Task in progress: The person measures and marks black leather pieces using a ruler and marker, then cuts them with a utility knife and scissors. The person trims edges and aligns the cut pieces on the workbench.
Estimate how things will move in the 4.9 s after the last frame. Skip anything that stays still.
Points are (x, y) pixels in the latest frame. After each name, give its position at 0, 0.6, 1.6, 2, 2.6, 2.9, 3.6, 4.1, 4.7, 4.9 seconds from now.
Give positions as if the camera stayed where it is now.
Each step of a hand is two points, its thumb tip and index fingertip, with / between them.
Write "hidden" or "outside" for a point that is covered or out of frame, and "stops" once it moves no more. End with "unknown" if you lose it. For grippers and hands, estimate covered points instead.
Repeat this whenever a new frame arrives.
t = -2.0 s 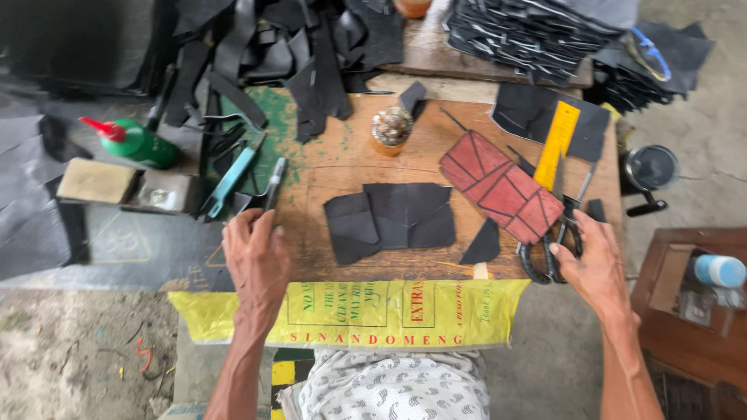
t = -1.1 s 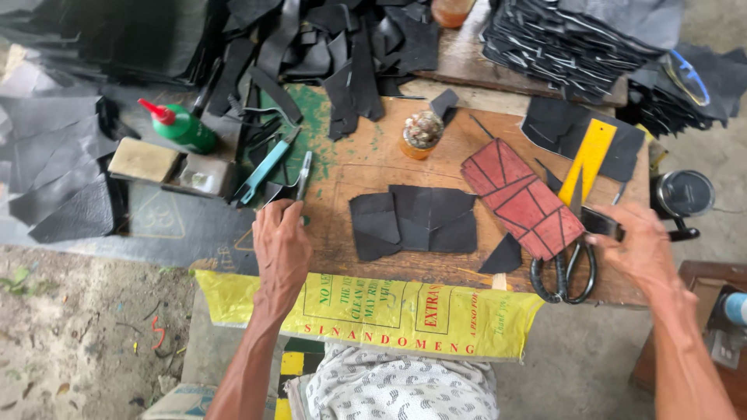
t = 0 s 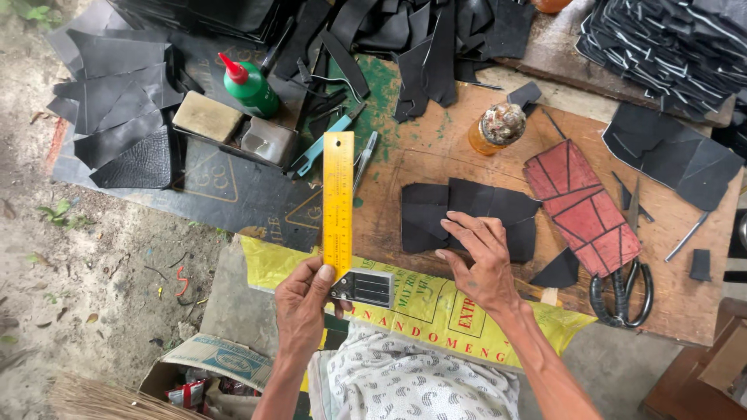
yellow try square ruler: (338, 212) (418, 244) (420, 240) (418, 241) (417, 237) stops
light blue utility knife: (317, 148) (317, 148) (317, 148) (317, 148) (317, 148) (317, 148) (317, 148) (317, 148) (317, 148) (367, 103)
left hand: (327, 268)/(340, 262) (397, 283)/(407, 289) (408, 286)/(406, 275) (400, 283)/(405, 280) (401, 279)/(403, 281) (401, 278)/(403, 280) (402, 279)/(402, 277) (400, 281)/(396, 280) (346, 166)/(348, 166) (340, 138)/(338, 130)
right hand: (440, 255)/(446, 223) (437, 216)/(443, 191) (434, 214)/(433, 187) (432, 216)/(432, 188) (430, 214)/(430, 185) (422, 225)/(425, 185) (412, 247)/(423, 186) stops

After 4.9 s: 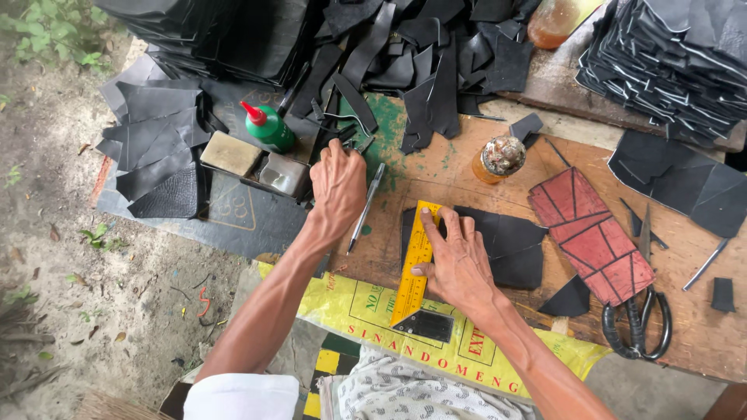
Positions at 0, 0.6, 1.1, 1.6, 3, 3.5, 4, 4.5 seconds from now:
light blue utility knife: (360, 149) (365, 136) (287, 163) (258, 217) (400, 238) (410, 232) stops
left hand: (350, 172)/(348, 164) (359, 141)/(359, 133) (296, 173)/(290, 152) (270, 199)/(282, 218) (397, 249)/(401, 240) (408, 244)/(410, 233) (410, 242)/(411, 237) (410, 246)/(410, 243)

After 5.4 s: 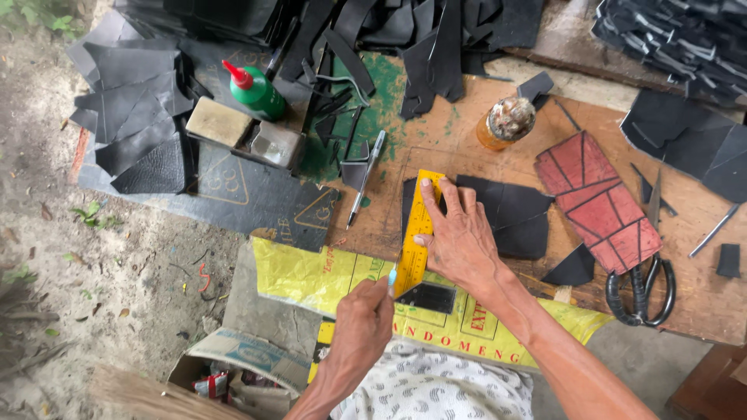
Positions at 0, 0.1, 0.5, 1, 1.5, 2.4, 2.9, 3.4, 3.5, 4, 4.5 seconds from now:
yellow try square ruler: (416, 237) (416, 238) (419, 238) (420, 239) (420, 235) (417, 239) (337, 179) stops
light blue utility knife: (392, 279) (389, 260) (413, 197) (413, 203) (402, 251) (387, 272) (302, 205) (317, 177) stops
black-handled scissors: (643, 271) (643, 271) (643, 271) (643, 271) (643, 271) (643, 271) (643, 271) (643, 271) (643, 271) (643, 262) (658, 295)
small black leather piece: (409, 203) (409, 203) (409, 203) (409, 203) (409, 203) (409, 203) (430, 216) (528, 233) (511, 233) (395, 248) (406, 222)
left hand: (389, 290)/(391, 286) (387, 275)/(390, 265) (406, 211)/(407, 198) (408, 218)/(408, 215) (398, 266)/(399, 256) (409, 279)/(392, 258) (315, 214)/(296, 195) (350, 211)/(350, 193) (413, 259)/(411, 243) (394, 261)/(392, 246) (410, 241)/(404, 212)
right hand: (419, 241)/(427, 182) (419, 243)/(427, 182) (420, 246)/(425, 185) (422, 247)/(424, 187) (417, 244)/(426, 183) (432, 228)/(453, 171) (441, 202)/(458, 185) (545, 256)/(550, 229) (511, 261)/(520, 237) (628, 299)/(649, 294) (649, 325)/(664, 294)

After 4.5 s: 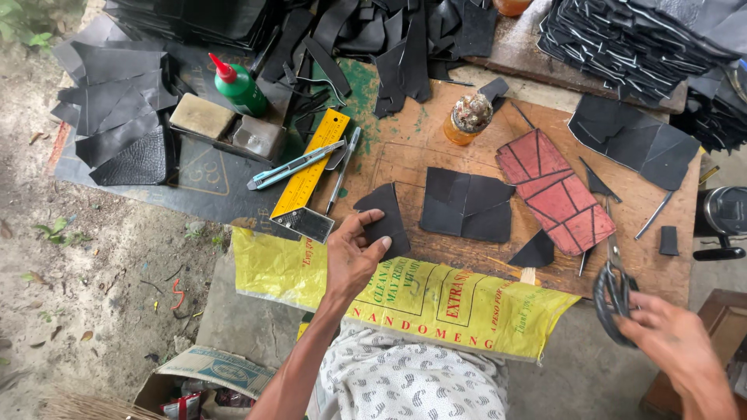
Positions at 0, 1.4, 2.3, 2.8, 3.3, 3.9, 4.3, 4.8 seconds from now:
black-handled scissors: (615, 286) (429, 299) (425, 311) (429, 287) (427, 283) (573, 247) (579, 240) (574, 236)
small black leather piece: (383, 219) (396, 204) (382, 200) (402, 228) (401, 226) (400, 205) (377, 159) (369, 172)
left hand: (388, 241)/(381, 214) (404, 223)/(394, 192) (386, 213)/(381, 191) (405, 240)/(398, 209) (403, 237)/(395, 205) (415, 233)/(397, 203) (384, 188)/(377, 157) (422, 203)/(422, 171)
right hand: (612, 317)/(623, 288) (407, 323)/(412, 328) (413, 340)/(410, 344) (405, 304)/(408, 307) (407, 298)/(413, 313) (540, 261)/(592, 260) (553, 255)/(595, 251) (556, 264)/(578, 242)

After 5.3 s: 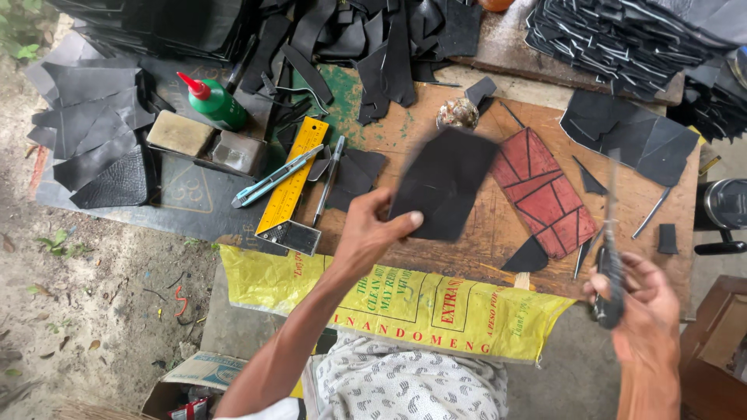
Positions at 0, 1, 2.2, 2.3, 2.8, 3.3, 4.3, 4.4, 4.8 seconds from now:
black-handled scissors: (609, 257) (485, 248) (464, 310) stops
large black leather piece: (444, 184) (421, 267) (420, 265) (419, 264) (424, 258) stops
left hand: (422, 228)/(417, 201) (449, 241)/(451, 222) (449, 227)/(441, 207) (449, 224)/(441, 205) stops
right hand: (600, 282)/(614, 261) (458, 272)/(477, 246) (436, 317)/(437, 292) (434, 315)/(437, 285) (439, 315)/(445, 317) (441, 313)/(447, 315) (442, 315)/(448, 316) (443, 314)/(447, 316) (446, 313)/(451, 320)

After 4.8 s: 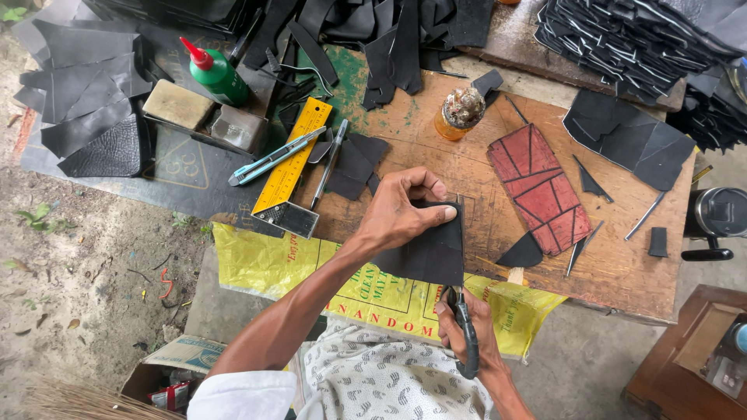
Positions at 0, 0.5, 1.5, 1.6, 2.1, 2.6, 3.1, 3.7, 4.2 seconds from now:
black-handled scissors: (459, 299) (459, 300) (465, 303) (489, 289) (589, 251) (592, 203) (584, 246) stops
small black leather piece: (357, 165) (357, 165) (357, 165) (357, 165) (357, 165) (364, 157) (363, 158) (372, 182) (371, 185)
large black leather piece: (425, 250) (425, 251) (422, 258) (427, 256) (435, 202) (435, 202) (430, 206) (460, 214) (470, 213)
narrow black leather scrap: hidden hidden hidden hidden hidden hidden hidden (331, 201) (229, 199)
left hand: (450, 214)/(439, 198) (451, 215)/(439, 200) (449, 222)/(438, 207) (445, 216)/(436, 200) (364, 197)/(353, 186) (368, 198)/(375, 178) (361, 194)/(361, 184) (330, 195)/(333, 188) (208, 169)/(209, 173)
right hand: (438, 306)/(443, 314) (441, 307)/(445, 316) (442, 302)/(451, 314) (463, 296)/(475, 308) (560, 262)/(616, 254) (543, 239)/(555, 223) (431, 249)/(431, 172) (426, 194)/(425, 173) (381, 187)/(400, 160)

